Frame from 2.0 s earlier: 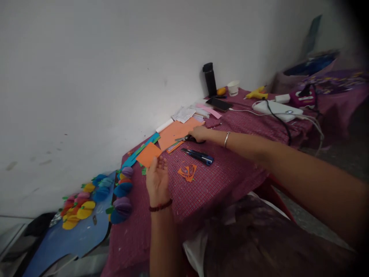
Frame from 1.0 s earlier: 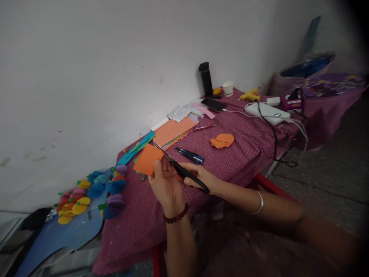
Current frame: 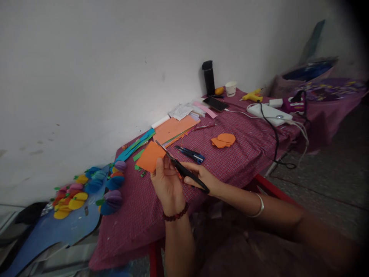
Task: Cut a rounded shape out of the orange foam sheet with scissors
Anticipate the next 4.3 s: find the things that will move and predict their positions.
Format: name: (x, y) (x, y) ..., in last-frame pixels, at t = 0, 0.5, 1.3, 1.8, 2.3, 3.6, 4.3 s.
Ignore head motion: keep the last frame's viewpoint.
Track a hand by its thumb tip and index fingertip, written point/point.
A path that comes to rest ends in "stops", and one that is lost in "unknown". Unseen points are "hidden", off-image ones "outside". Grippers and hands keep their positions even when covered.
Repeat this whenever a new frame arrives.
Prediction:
black-handled scissors: (180, 168) (180, 169) (182, 170) (182, 175) stops
small orange foam piece: (150, 157) (150, 158) (148, 161) (154, 166) (155, 167) (154, 167) (151, 168)
left hand: (160, 157)/(156, 155) (160, 158)/(158, 156) (157, 163)/(154, 163) (161, 168)/(157, 169) (163, 169)/(158, 170) (161, 170)/(156, 172) (158, 171)/(151, 171)
right hand: (182, 182)/(174, 166) (182, 183)/(174, 170) (184, 183)/(177, 175) (186, 188)/(175, 175) (188, 185)/(181, 182) (186, 185)/(181, 184) (186, 186)/(177, 178)

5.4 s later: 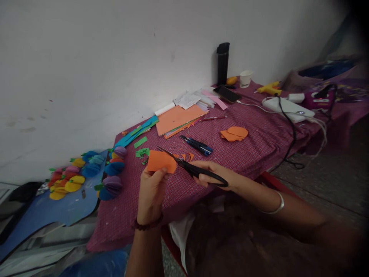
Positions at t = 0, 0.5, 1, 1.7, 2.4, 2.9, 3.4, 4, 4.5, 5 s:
black-handled scissors: (190, 168) (188, 165) (189, 163) (195, 165) (201, 168) (203, 167) (204, 167) (207, 166) (210, 165) (216, 165)
small orange foam piece: (161, 162) (157, 163) (156, 163) (161, 166) (179, 175) (182, 174) (182, 173) (183, 172) (185, 173) (187, 178)
left hand: (169, 167)/(162, 163) (164, 168)/(156, 164) (162, 168)/(157, 158) (167, 171)/(163, 163) (182, 182)/(181, 181) (185, 181)/(184, 178) (184, 180)/(184, 177) (187, 180)/(189, 175) (187, 181)/(192, 174) (186, 186)/(195, 182)
right hand: (199, 179)/(186, 173) (194, 176)/(183, 171) (198, 173)/(184, 167) (204, 177)/(189, 167) (215, 177)/(204, 178) (216, 178)/(203, 175) (216, 176)/(201, 173) (218, 174)/(201, 168) (220, 173)/(203, 167) (227, 176)/(207, 168)

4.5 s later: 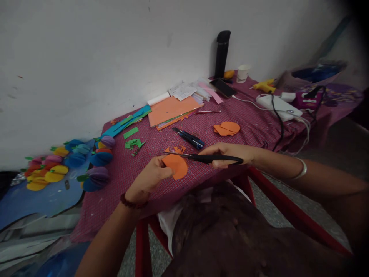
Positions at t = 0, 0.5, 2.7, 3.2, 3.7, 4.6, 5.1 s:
black-handled scissors: (201, 158) (207, 159) (209, 161) (211, 160) (197, 139) (190, 147) (179, 141)
small orange foam piece: (175, 165) (177, 170) (181, 176) (182, 178) (173, 158) (166, 168) (180, 164)
left hand: (177, 173)/(182, 167) (176, 179)/(185, 174) (178, 183)/(189, 179) (180, 187)/(190, 185) (173, 164)/(175, 163) (169, 173)/(170, 166) (187, 170)/(187, 162)
right hand: (210, 166)/(194, 160) (216, 169)/(198, 161) (221, 166)/(205, 166) (223, 168)/(206, 164) (201, 146)/(192, 141) (192, 159)/(181, 146) (187, 166)/(172, 139)

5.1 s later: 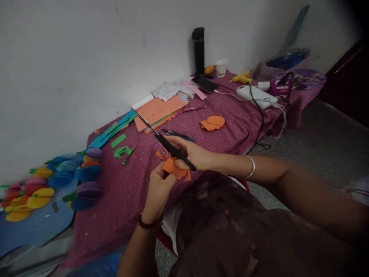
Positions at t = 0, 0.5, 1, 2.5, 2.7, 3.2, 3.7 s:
black-handled scissors: (165, 143) (176, 146) (195, 155) stops
left hand: (179, 170)/(178, 162) (161, 162)/(160, 161) (164, 156)/(162, 157) (170, 150)/(169, 155) stops
right hand: (177, 167)/(159, 142) (185, 164)/(168, 142) (205, 169)/(186, 154) (209, 162)/(193, 155) stops

